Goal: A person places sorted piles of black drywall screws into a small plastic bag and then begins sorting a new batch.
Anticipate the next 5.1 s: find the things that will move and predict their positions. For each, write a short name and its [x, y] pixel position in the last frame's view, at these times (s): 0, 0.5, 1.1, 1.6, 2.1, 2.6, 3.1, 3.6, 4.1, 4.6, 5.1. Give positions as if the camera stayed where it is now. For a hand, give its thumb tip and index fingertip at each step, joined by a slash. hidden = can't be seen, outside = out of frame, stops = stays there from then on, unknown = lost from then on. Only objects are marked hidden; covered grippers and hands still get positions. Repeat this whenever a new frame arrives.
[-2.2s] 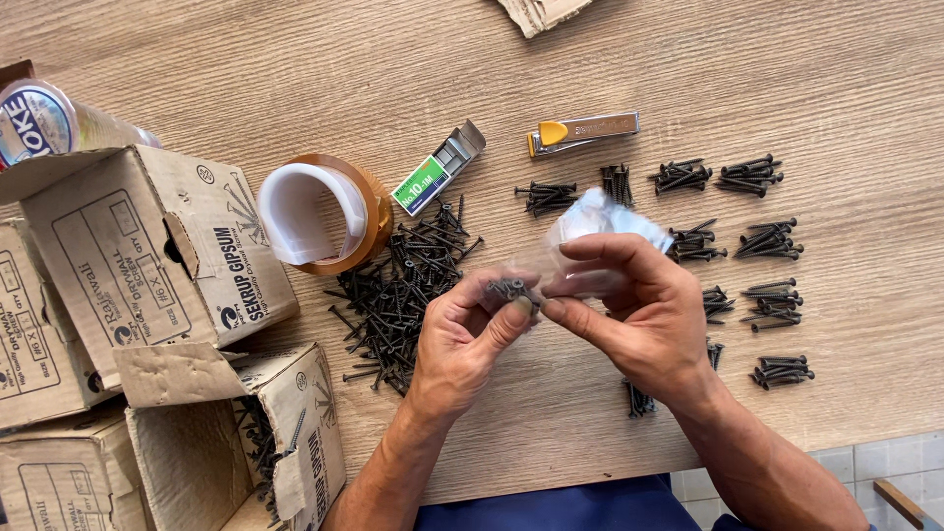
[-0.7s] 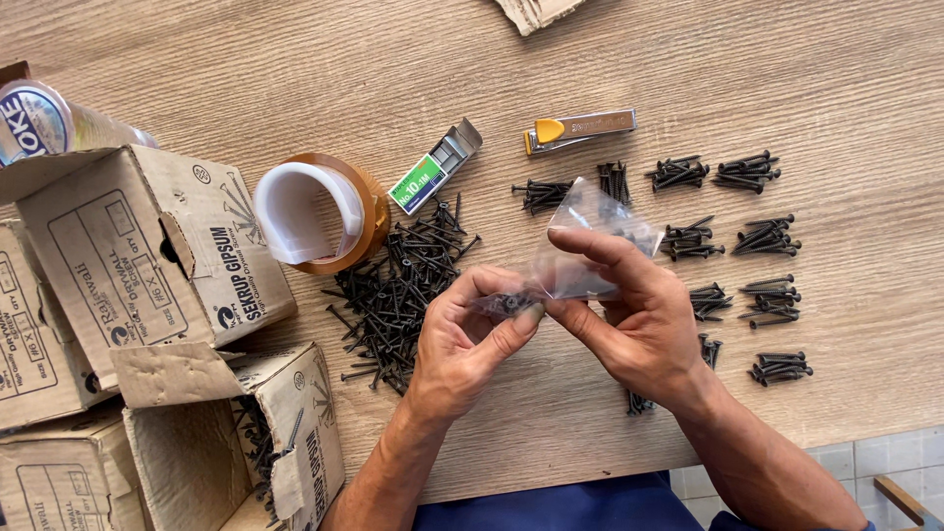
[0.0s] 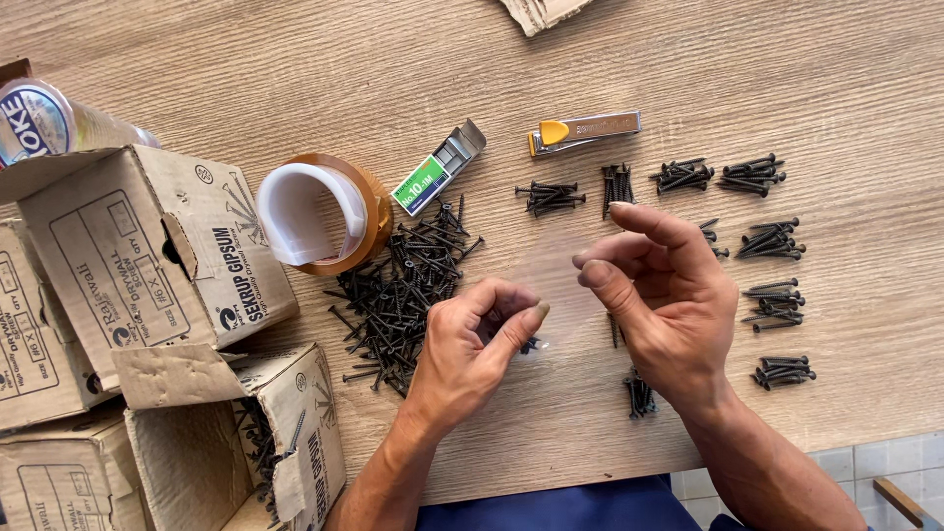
small clear plastic bag: [543, 292] [541, 302] [537, 294] [539, 302] [534, 307] [534, 304] [526, 310] [522, 306] [520, 311] [533, 315] [536, 317]
bunch of black screws: [550, 196] [550, 196] [550, 196] [550, 196] [550, 196] [550, 196] [530, 208] [536, 234] [553, 236] [581, 268] [583, 281]
left hand: [543, 313]/[539, 314] [545, 313]/[538, 321] [530, 303]/[528, 320] [541, 320]/[557, 287] [594, 343]/[504, 250] [564, 316]/[511, 257] [554, 314]/[499, 255] [553, 311]/[498, 248] [554, 312]/[500, 245] [574, 325]/[521, 257] [592, 352]/[521, 256]
right hand: [589, 271]/[620, 214] [557, 297]/[594, 234] [558, 293]/[567, 275] [540, 329]/[542, 305] [555, 293]/[568, 289] [573, 260]/[577, 247] [561, 207]/[539, 202] [544, 241]/[538, 229] [565, 244]/[561, 230] [595, 278]/[592, 263] [610, 295]/[597, 276]

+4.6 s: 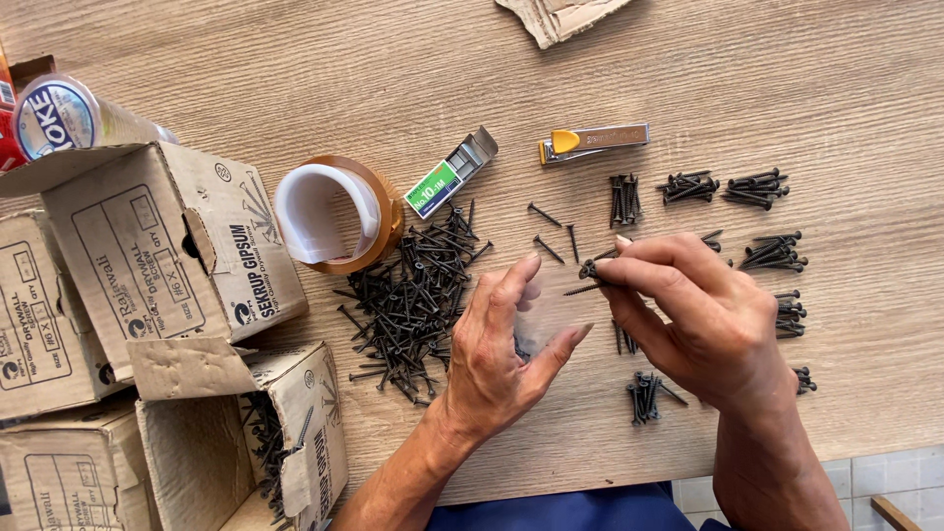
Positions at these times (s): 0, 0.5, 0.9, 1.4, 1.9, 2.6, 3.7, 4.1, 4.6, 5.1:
bunch of black screws: [593, 271] [595, 285] [596, 306] [599, 306] [587, 313] [576, 320] [552, 334] [533, 331] hidden hidden
left hand: [583, 329]/[533, 260] [600, 355]/[533, 259] [598, 359]/[537, 259] [604, 365]/[555, 267] [558, 321]/[559, 305] [543, 317]/[558, 310] [529, 324]/[543, 320] [548, 327]/[541, 302] [538, 310]/[543, 305] [556, 343]/[562, 297]
right hand: [605, 282]/[603, 267] [620, 299]/[609, 280] [639, 306]/[596, 300] [627, 311]/[600, 279] [605, 322]/[602, 303] [583, 339]/[590, 317] [568, 363]/[577, 327] [582, 342]/[574, 334] [568, 314]/[586, 286] [565, 338]/[566, 335]

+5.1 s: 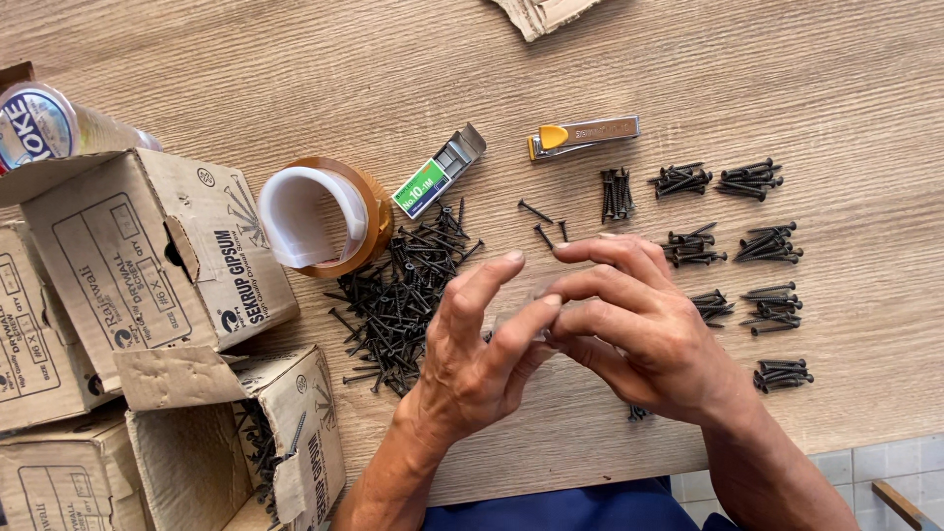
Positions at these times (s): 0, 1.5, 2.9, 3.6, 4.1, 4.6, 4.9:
few loose black screws: [544, 226] [544, 226] [547, 232] [536, 234] [534, 239] [531, 252] [532, 255]
left hand: [547, 345]/[552, 298] [523, 311]/[513, 295] [535, 333]/[504, 264] stops
right hand: [556, 340]/[557, 337] [548, 315]/[554, 313] [550, 245]/[549, 220] [533, 246]/[544, 215] [533, 252]/[542, 234] [543, 259]/[564, 256] [548, 260]/[566, 262]

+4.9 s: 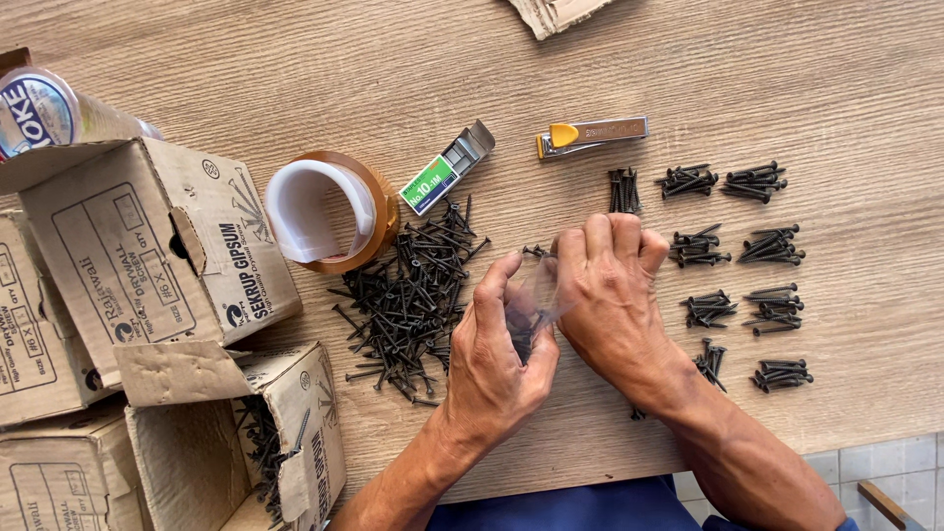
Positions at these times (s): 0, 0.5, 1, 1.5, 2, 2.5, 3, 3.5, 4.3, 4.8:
small clear plastic bag: [529, 313] [537, 311] [562, 322] [561, 320] [559, 325] [540, 335] [576, 350] [566, 313] [575, 342] [596, 372]
few loose black screws: [537, 252] [586, 268] [600, 294] [598, 292] [577, 311] hidden hidden hidden hidden hidden
left hand: [539, 327]/[515, 258] [544, 326]/[518, 257] [557, 331]/[555, 272] [561, 332]/[564, 279] [565, 336]/[565, 284] [578, 338]/[571, 312] [587, 394]/[577, 298] [580, 358]/[569, 293] [591, 375]/[592, 312] [603, 377]/[608, 336]
right hand: [554, 257]/[571, 259] [612, 274]/[614, 271] [634, 301]/[613, 290] [612, 289]/[606, 275] [602, 336]/[580, 309] [581, 339]/[551, 306] [615, 394]/[608, 379] [600, 336]/[625, 262] [642, 344]/[675, 276] [638, 402]/[662, 343]

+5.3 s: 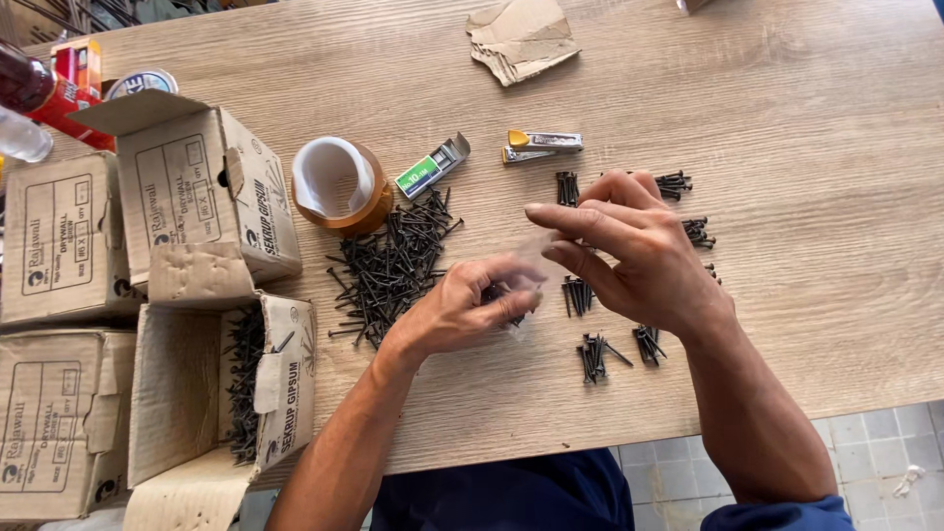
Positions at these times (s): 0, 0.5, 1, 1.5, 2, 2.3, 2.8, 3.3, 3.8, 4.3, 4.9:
small clear plastic bag: [522, 283] [517, 288] [522, 288] [522, 303] [533, 310] [534, 307] [527, 297] [506, 293] [500, 302] stops
bunch of black screws: [577, 295] [577, 295] [577, 295] [572, 286] [556, 292] [547, 288] [541, 284] [543, 273] [532, 256] [532, 257] [569, 222]
left hand: [536, 299]/[544, 286] [542, 311]/[507, 315] [549, 315]/[532, 285] [546, 346]/[532, 301] [549, 348]/[539, 294] [542, 326]/[536, 285] [533, 305]/[526, 293] [527, 294]/[518, 284] [524, 278]/[529, 266] [523, 274]/[530, 258] [528, 287]/[528, 267]
right hand: [547, 249]/[534, 206] [541, 247]/[530, 211] [553, 244]/[547, 206] [564, 297]/[590, 275] [580, 318]/[566, 281] [577, 298]/[553, 272] [570, 301]/[550, 271] [541, 283]/[540, 261] [538, 263]/[532, 246] [527, 258]/[511, 241] [560, 239]/[559, 204]

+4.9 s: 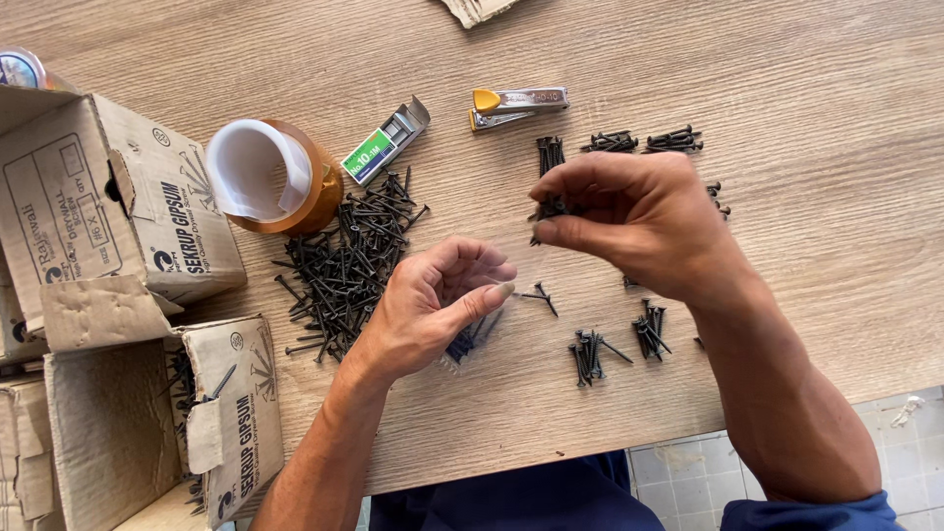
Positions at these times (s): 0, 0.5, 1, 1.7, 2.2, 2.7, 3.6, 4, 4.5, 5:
small clear plastic bag: [472, 317] [472, 315] [473, 311] [481, 308] [484, 305] [485, 299] [480, 304] [481, 303] [473, 309] [463, 310]
bunch of black screws: [549, 212] [532, 218] [543, 216] [548, 210] [542, 229] [526, 250] [498, 258] [499, 257] [509, 274] [486, 280]
left hand: [503, 295]/[503, 267] [504, 283]/[500, 269] [495, 275]/[492, 285] [510, 286]/[484, 273] [510, 290]/[487, 249] [518, 286]/[497, 248] [505, 284]/[489, 242] [504, 283]/[486, 248] [490, 273]/[470, 249] [464, 262]/[444, 241]
right hand: [537, 240]/[533, 195] [520, 242]/[517, 203] [532, 244]/[529, 202] [535, 239]/[531, 197] [528, 259]/[519, 221] [509, 267]/[504, 247] [505, 267]/[503, 250] [510, 266]/[514, 257] [510, 287]/[500, 262] [488, 277]/[507, 264]

